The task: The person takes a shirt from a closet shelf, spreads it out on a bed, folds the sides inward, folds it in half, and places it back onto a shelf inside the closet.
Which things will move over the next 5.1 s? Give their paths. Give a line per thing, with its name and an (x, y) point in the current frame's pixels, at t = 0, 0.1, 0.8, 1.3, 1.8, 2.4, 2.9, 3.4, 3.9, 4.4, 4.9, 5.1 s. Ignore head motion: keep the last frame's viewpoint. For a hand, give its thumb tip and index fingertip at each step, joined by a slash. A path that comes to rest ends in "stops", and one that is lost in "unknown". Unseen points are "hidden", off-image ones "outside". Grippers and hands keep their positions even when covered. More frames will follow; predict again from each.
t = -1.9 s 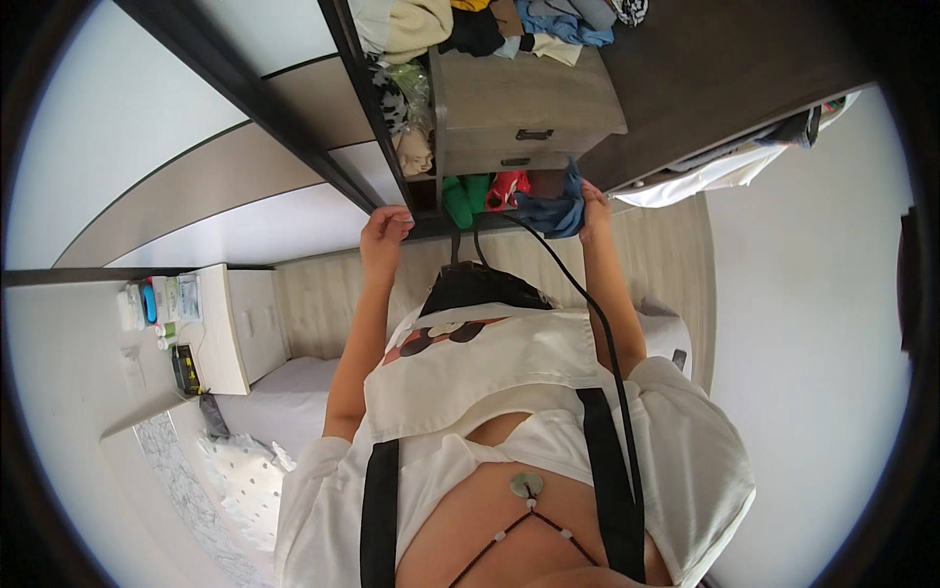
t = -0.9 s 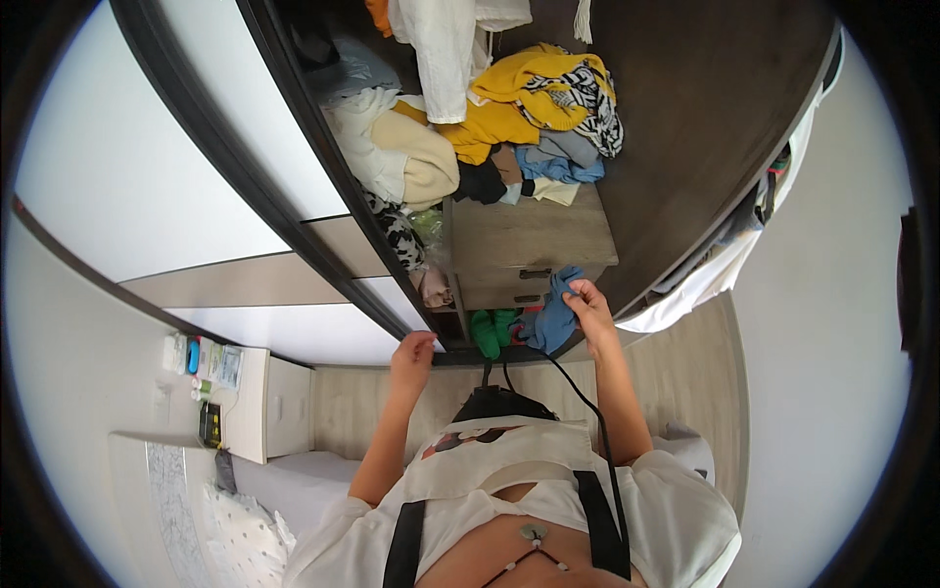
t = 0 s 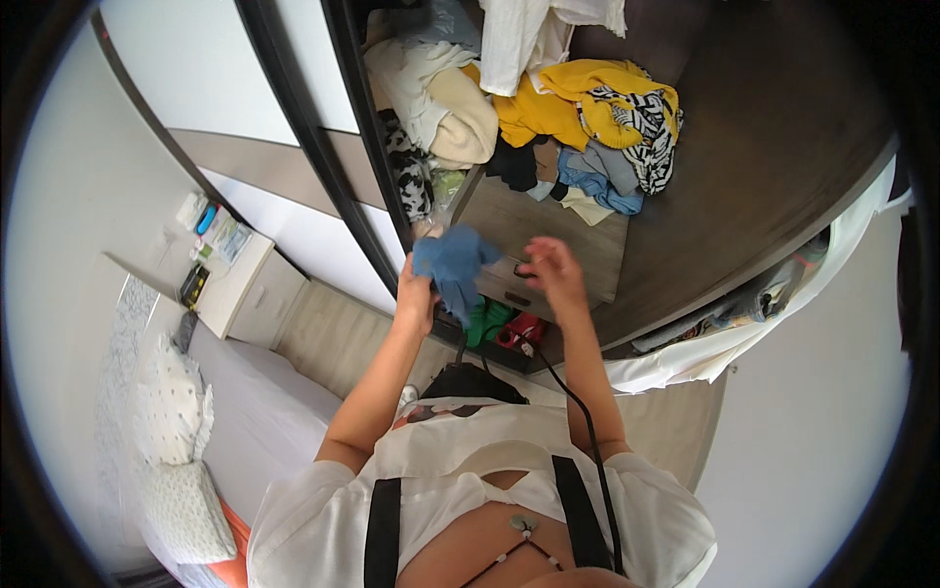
small blue cloth: (454, 265) (451, 265) (463, 232) (435, 252) (384, 298) (285, 370) (281, 439) (292, 479) (241, 405) (251, 274) (254, 281) (253, 284)
yellow zebra-print garment: (620, 110) (620, 110) (623, 109) (582, 190) (546, 235) (440, 306) (326, 303) (268, 370) (277, 407) (291, 418) stops
left hand: (435, 269)/(436, 247) (431, 265)/(431, 242) (450, 234)/(449, 216) (420, 249)/(422, 235) (366, 301)/(366, 286) (275, 379)/(270, 372) (286, 445)/(278, 446) (294, 478)/(291, 483) (243, 406)/(239, 413) (236, 289)/(240, 293) (272, 378)/(274, 379) (275, 397)/(277, 397)
right hand: (537, 254)/(536, 241) (573, 230)/(573, 216) (614, 141)/(616, 135) (590, 266)/(577, 260) (558, 232)/(557, 240) (432, 242)/(424, 236) (267, 277)/(271, 272) (200, 384)/(202, 383) (237, 355)/(228, 361) (249, 267)/(241, 265) (253, 289)/(246, 293) (258, 341)/(255, 347)

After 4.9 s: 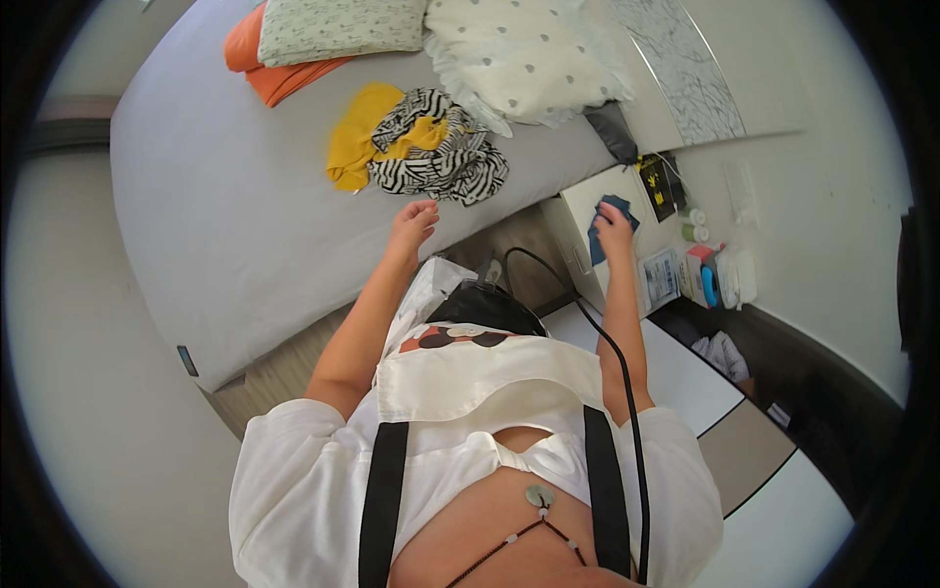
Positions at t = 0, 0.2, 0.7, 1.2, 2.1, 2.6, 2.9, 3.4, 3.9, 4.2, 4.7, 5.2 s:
yellow zebra-print garment: (414, 144) (414, 144) (412, 145) (428, 130) (316, 76) (342, 105) (391, 142) (386, 155) (391, 152) (390, 154) (354, 157) (319, 107)
left hand: (432, 208)/(434, 204) (401, 198)/(406, 195) (376, 203)/(373, 192) (431, 178)/(426, 162) (86, 186)/(86, 165) (219, 215)/(200, 199) (352, 257)/(343, 251) (328, 301)/(322, 293) (305, 291)/(304, 278) (291, 294)/(291, 280) (218, 259)/(217, 242) (140, 254)/(135, 233)
right hand: (599, 219)/(604, 202) (523, 185)/(520, 170) (459, 180)/(458, 168) (525, 39)/(530, 50) unknown

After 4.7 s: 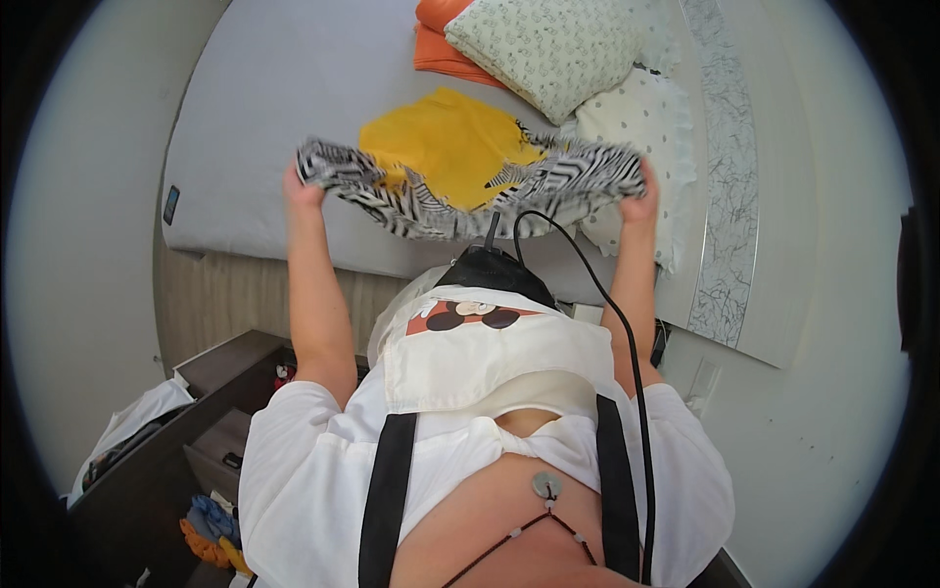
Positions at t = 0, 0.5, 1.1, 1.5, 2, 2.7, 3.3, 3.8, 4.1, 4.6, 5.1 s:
yellow zebra-print garment: (463, 169) (498, 127) (464, 158) (459, 163) (462, 163) (539, 196) (544, 195) (551, 193) (540, 192) (512, 196) (534, 211)
left hand: (300, 154)/(311, 139) (271, 90)/(287, 69) (506, 179)/(514, 168) (512, 206)/(526, 192) (512, 215)/(518, 178) (418, 172)/(419, 172) (499, 204)/(498, 185) (524, 196)/(529, 185) (484, 190)/(491, 191) (470, 180)/(475, 176) (529, 182)/(550, 177)
right hand: (645, 162)/(631, 151) (732, 185)/(722, 154) (553, 165)/(538, 161) (530, 182)/(518, 173) (548, 205)/(539, 194) (729, 237)/(734, 227) (728, 190)/(728, 178) (738, 210)/(737, 197) (718, 201)/(716, 192) (638, 283)/(628, 289) (615, 359)/(590, 375)

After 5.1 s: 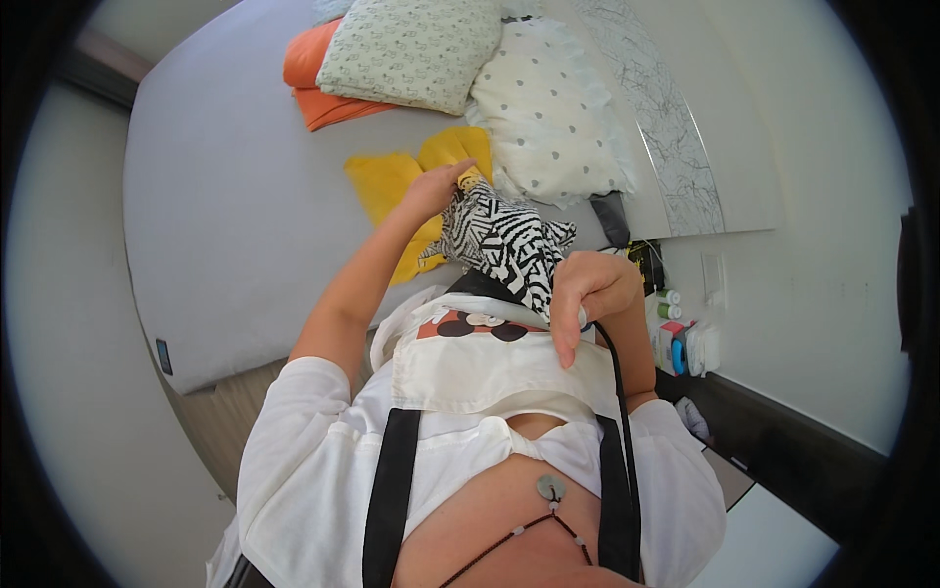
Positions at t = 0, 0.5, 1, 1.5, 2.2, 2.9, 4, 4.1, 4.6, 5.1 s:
yellow zebra-print garment: (463, 213) (473, 215) (469, 218) (474, 207) (464, 200) (391, 176) (389, 234) (390, 233) (397, 263) (246, 224)
left hand: (452, 185)/(468, 169) (463, 225)/(467, 208) (452, 233)/(460, 224) (465, 218)/(471, 220) (418, 167)/(425, 153) (164, 145)/(164, 131) (226, 363)/(218, 363) (231, 363)/(224, 363) (373, 390)/(382, 404) (108, 355)/(107, 344)
right hand: (590, 318)/(577, 341) (604, 319)/(591, 341) (607, 305)/(596, 326) (612, 296)/(599, 317) (633, 253)/(626, 264) (555, 147)/(551, 128) (602, 150)/(595, 145) (603, 157)/(596, 152) (562, 254)/(570, 255) outside

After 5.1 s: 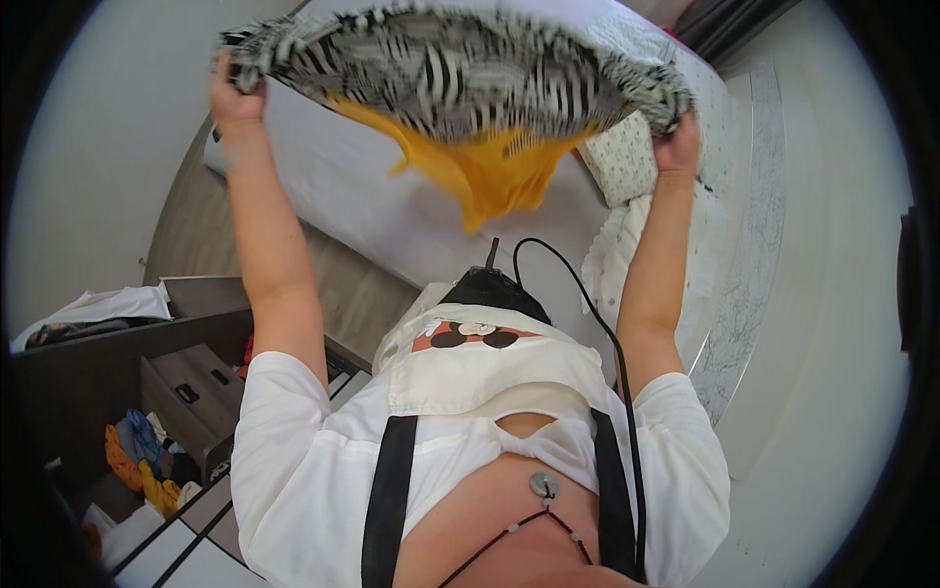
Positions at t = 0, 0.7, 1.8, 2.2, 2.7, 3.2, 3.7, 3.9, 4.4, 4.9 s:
yellow zebra-print garment: (463, 115) (452, 136) (463, 216) (460, 219) (450, 225) (441, 219) (482, 226) (465, 220) (487, 220) (545, 225)
left hand: (240, 55)/(249, 48) (307, 215)/(306, 209) (383, 326)/(368, 327) (369, 326)/(364, 327) (279, 367)/(280, 364) (276, 329)/(277, 329) (408, 266)/(411, 268) (454, 226)/(457, 229) (439, 222)/(443, 221) (443, 263)/(446, 263)
right hand: (689, 109)/(677, 94) (676, 195)/(670, 183) (667, 277)/(664, 274) (672, 295)/(671, 289) (643, 267)/(643, 264) (666, 244)/(660, 243) (705, 278)/(713, 276) (549, 247)/(548, 225) (633, 179)/(617, 174) (742, 274)/(739, 268)

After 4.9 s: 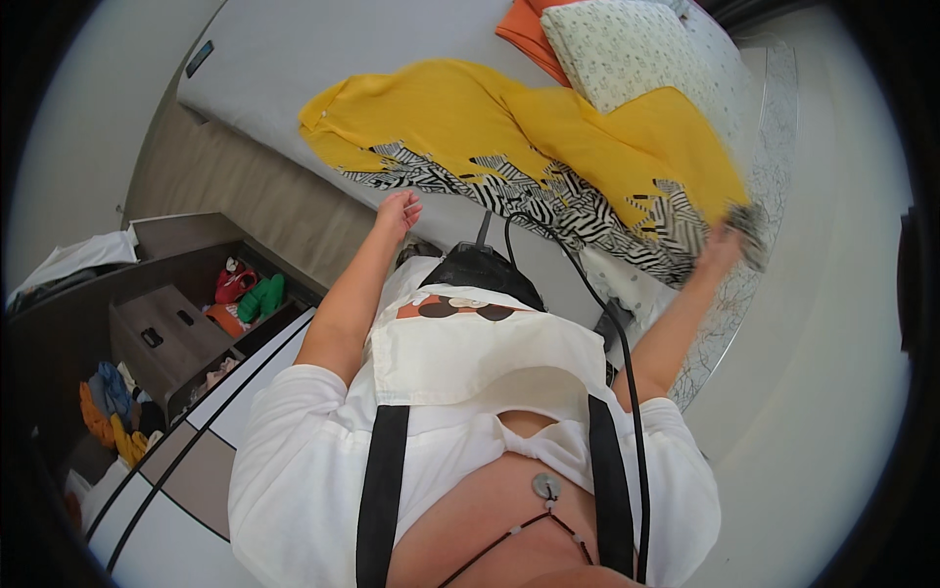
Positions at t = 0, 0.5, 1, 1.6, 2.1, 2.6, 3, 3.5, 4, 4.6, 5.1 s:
yellow zebra-print garment: (521, 154) (497, 152) (486, 157) (483, 151) (491, 147) (506, 148) (505, 149) (496, 145) (468, 157) (488, 144) (491, 171)
left hand: (406, 192)/(410, 192) (431, 206)/(432, 207) (418, 186)/(402, 187) (381, 192)/(387, 194) (360, 223)/(364, 222) (511, 156)/(535, 158) (426, 116)/(436, 111) (332, 134)/(313, 116) (258, 208)/(251, 198) (244, 182)/(252, 170) (287, 237)/(277, 243)
right hand: (737, 232)/(734, 225) (641, 238)/(637, 235) (569, 257)/(568, 264) (632, 230)/(622, 219) (636, 199)/(614, 194) (605, 178)/(578, 177) (625, 184)/(603, 178) (607, 184)/(602, 174) (570, 185)/(553, 169) (618, 202)/(603, 204) (593, 275)/(578, 278)

